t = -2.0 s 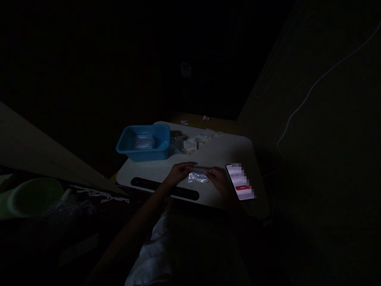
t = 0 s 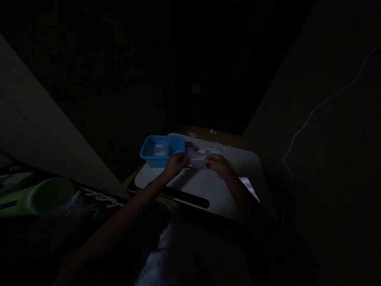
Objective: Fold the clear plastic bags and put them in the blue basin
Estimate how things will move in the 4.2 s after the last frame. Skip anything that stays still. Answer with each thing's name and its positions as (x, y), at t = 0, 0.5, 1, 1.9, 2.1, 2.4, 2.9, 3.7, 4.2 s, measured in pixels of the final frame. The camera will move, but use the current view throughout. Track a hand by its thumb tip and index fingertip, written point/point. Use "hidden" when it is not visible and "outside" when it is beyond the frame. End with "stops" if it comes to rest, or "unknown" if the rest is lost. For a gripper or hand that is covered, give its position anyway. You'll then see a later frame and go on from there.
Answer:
folded clear plastic bag: (197, 160) (165, 140) (163, 151) (161, 153) (161, 154) (162, 151) stops
clear plastic bag: hidden hidden hidden hidden hidden hidden hidden (191, 158) (197, 171)
left hand: (189, 159)/(189, 157) (150, 138)/(151, 138) (152, 147)/(153, 149) (160, 151)/(158, 152) (160, 151)/(159, 153) (158, 148)/(158, 150) (189, 139)/(194, 135) (195, 171)/(193, 173) (196, 188)/(196, 189)
right hand: (204, 159)/(205, 161) (171, 142)/(173, 141) (167, 150)/(167, 149) (164, 156)/(162, 151) (164, 157)/(161, 151) (167, 151)/(165, 150) (209, 151)/(206, 148) (203, 171)/(201, 166) (210, 176)/(208, 177)

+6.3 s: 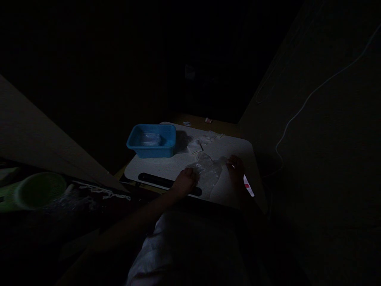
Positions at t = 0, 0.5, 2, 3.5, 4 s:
clear plastic bag: (207, 172) (203, 170) (204, 167) (206, 168) (199, 167)
left hand: (197, 179)/(195, 180) (202, 189)/(199, 176) (194, 168)/(194, 161) (202, 183)/(202, 172) (199, 182)/(198, 171)
right hand: (227, 163)/(228, 156) (213, 173)/(213, 166) (206, 177)/(205, 169) (218, 172)/(218, 166) (204, 159)/(196, 155)

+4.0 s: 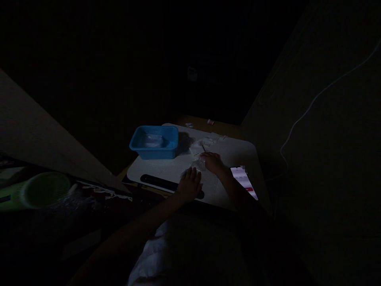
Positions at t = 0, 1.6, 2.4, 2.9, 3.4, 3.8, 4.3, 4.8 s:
left hand: (202, 184)/(200, 173) (202, 179)/(198, 165) unknown
right hand: (206, 160)/(199, 157) (222, 170)/(221, 160) (226, 166)/(224, 160) (210, 180)/(212, 170) (209, 176)/(202, 170) (206, 170)/(197, 166) (203, 166)/(194, 161) (205, 165)/(196, 160)

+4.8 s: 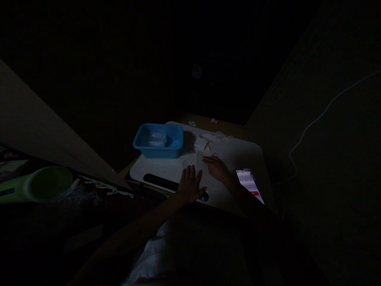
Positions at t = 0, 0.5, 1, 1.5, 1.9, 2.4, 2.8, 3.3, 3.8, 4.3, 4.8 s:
left hand: (206, 188)/(202, 171) (207, 189)/(201, 171) (207, 189)/(202, 171) (208, 187)/(202, 170) (204, 182)/(202, 166) (201, 176)/(201, 167) (202, 180)/(201, 168) (200, 181)/(200, 167) unknown
right hand: (209, 166)/(200, 161) (207, 161)/(198, 156) (204, 162)/(195, 156) (216, 172)/(208, 165) (216, 181)/(215, 172) (215, 182)/(213, 172) (217, 181)/(215, 172) (215, 174)/(211, 166) (210, 159)/(208, 153) (209, 164)/(207, 160) (210, 155)/(209, 151)

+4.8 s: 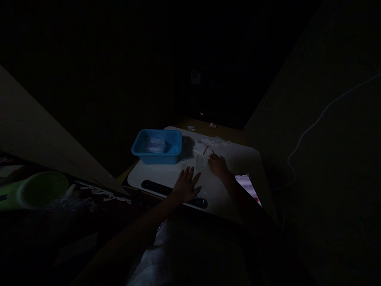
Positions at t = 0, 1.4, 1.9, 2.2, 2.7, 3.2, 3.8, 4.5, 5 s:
left hand: (200, 187)/(200, 174) (187, 178)/(189, 162) (188, 181)/(190, 163) (191, 185)/(198, 168) (195, 183)/(198, 176) (197, 186)/(199, 177) (189, 194)/(192, 186) (190, 201)/(193, 191) (189, 198)/(193, 190)
right hand: (209, 160)/(208, 156) (196, 187)/(193, 177) (199, 186)/(195, 177) (207, 185)/(204, 178) (212, 183)/(205, 176) (202, 186)/(198, 178) (195, 188)/(188, 181) (196, 190)/(189, 178) (203, 182)/(197, 170)

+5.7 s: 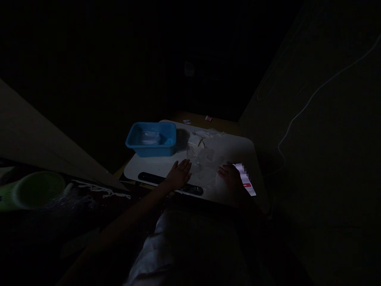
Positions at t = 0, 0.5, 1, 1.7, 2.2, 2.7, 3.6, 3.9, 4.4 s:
left hand: (190, 174)/(193, 165) (191, 174)/(192, 164) (199, 171)/(203, 163) (203, 173)/(203, 167) (203, 173)/(203, 166) (207, 170)/(211, 166) (208, 172)/(212, 165) (209, 173)/(212, 165) (212, 175)/(213, 165)
right hand: (224, 167)/(221, 159) (220, 167)/(217, 160) (209, 172)/(210, 156) (216, 174)/(218, 159) (215, 176)/(212, 163) (217, 178)/(213, 166) (216, 179)/(215, 165) (216, 179)/(218, 165) (218, 177)/(215, 166)

